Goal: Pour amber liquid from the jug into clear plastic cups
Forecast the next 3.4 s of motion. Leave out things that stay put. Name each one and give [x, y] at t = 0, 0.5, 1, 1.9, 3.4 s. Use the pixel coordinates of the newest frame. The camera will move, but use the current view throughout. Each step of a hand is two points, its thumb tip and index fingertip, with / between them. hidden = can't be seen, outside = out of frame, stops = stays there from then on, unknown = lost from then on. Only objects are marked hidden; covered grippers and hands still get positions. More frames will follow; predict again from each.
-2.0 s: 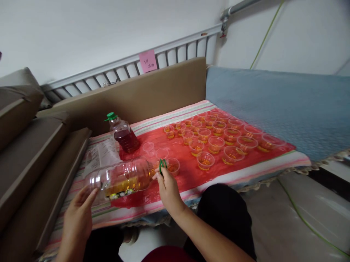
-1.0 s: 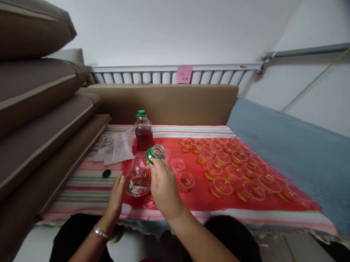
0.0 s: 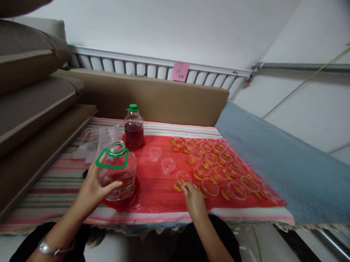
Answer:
open clear jug with green handle: [118, 177] [117, 175] [122, 173] [98, 187] [129, 174]
clear plastic cup: [183, 180] [180, 155] hidden hidden [177, 154]
left hand: [120, 179]/[111, 157] [119, 180]/[108, 157] [127, 181]/[111, 154] [96, 191]/[109, 188] [103, 177]/[101, 177]
right hand: [184, 186]/[181, 187] [179, 157]/[178, 158] [143, 161]/[141, 154] [108, 141]/[108, 151] [162, 170]/[156, 172]

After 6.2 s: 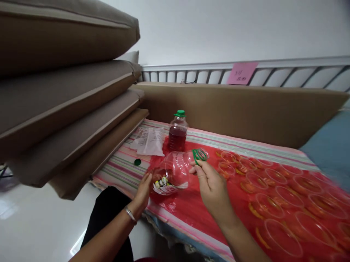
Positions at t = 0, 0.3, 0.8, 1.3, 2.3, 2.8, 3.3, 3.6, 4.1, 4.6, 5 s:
open clear jug with green handle: [174, 172] [164, 174] [160, 171] [160, 171] [157, 172] [153, 164] [153, 161] [155, 160] [156, 157] stops
clear plastic cup: [213, 181] [213, 181] [211, 181] [228, 187] stops
right hand: [197, 167]/[191, 165] [167, 168]/[162, 162] [211, 189]/[211, 182] [229, 192]/[226, 193] [163, 137]/[158, 145] [176, 147]/[170, 146] [188, 159]/[184, 155] [192, 161]/[187, 159] [193, 161]/[189, 160] stops

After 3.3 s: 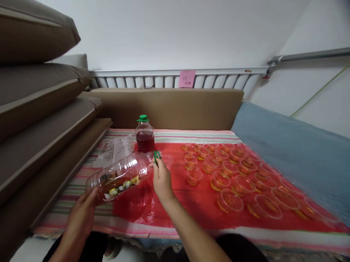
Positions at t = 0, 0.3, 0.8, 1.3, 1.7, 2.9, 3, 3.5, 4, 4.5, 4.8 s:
open clear jug with green handle: [121, 177] [123, 174] [124, 171] [125, 169] [126, 169] [134, 178] [133, 178] [134, 176] stops
left hand: [100, 186]/[102, 183] [103, 181]/[101, 179] [106, 174]/[100, 170] [109, 170]/[103, 167] [109, 170]/[103, 166] [119, 183]/[118, 171] [125, 183]/[117, 166] [126, 197]/[116, 174] [152, 229]/[135, 180] [150, 209]/[130, 170] [138, 209]/[129, 176]
right hand: [155, 164]/[151, 160] [160, 164]/[155, 163] [162, 163]/[157, 163] [163, 163]/[159, 164] [163, 163]/[159, 164] [123, 160]/[120, 165] [121, 162]/[118, 164] [171, 212]/[168, 195] [224, 219]/[243, 187] [231, 192]/[266, 163] [196, 186]/[208, 167]

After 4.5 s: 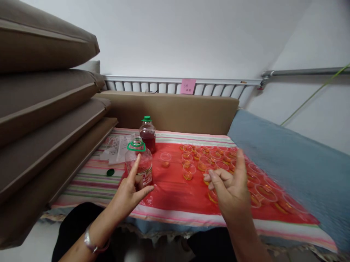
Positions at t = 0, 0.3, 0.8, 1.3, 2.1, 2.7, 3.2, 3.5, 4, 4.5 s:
clear plastic cup: [165, 159] [165, 159] [167, 160] [168, 161] [192, 186] [192, 186] [192, 186] [192, 185] [181, 169] [135, 131]
left hand: [151, 183]/[137, 155] [141, 184]/[136, 160] [115, 168]/[110, 160] [123, 142]/[119, 133] [129, 168]/[119, 147] [146, 167]/[129, 136] [124, 152]/[112, 137] [135, 147]/[126, 134] [135, 154]/[133, 139] [135, 155]/[134, 140]
right hand: [209, 169]/[235, 151] [188, 172]/[198, 160] [162, 166]/[171, 159] [162, 162]/[168, 159] [190, 192]/[204, 185] [212, 173]/[240, 157] [195, 193]/[209, 190] [188, 185]/[202, 183] [177, 172]/[187, 167] [142, 138]/[147, 127]

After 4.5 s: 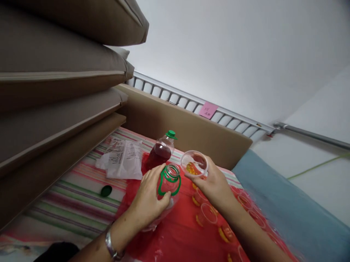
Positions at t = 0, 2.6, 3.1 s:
clear plastic cup: [194, 165] [189, 185] [191, 186]
left hand: [165, 190]/[166, 165] [172, 187]/[169, 163] [173, 188]/[169, 164]
right hand: [186, 171]/[191, 154] [174, 188]/[181, 182] [202, 210]/[212, 210]

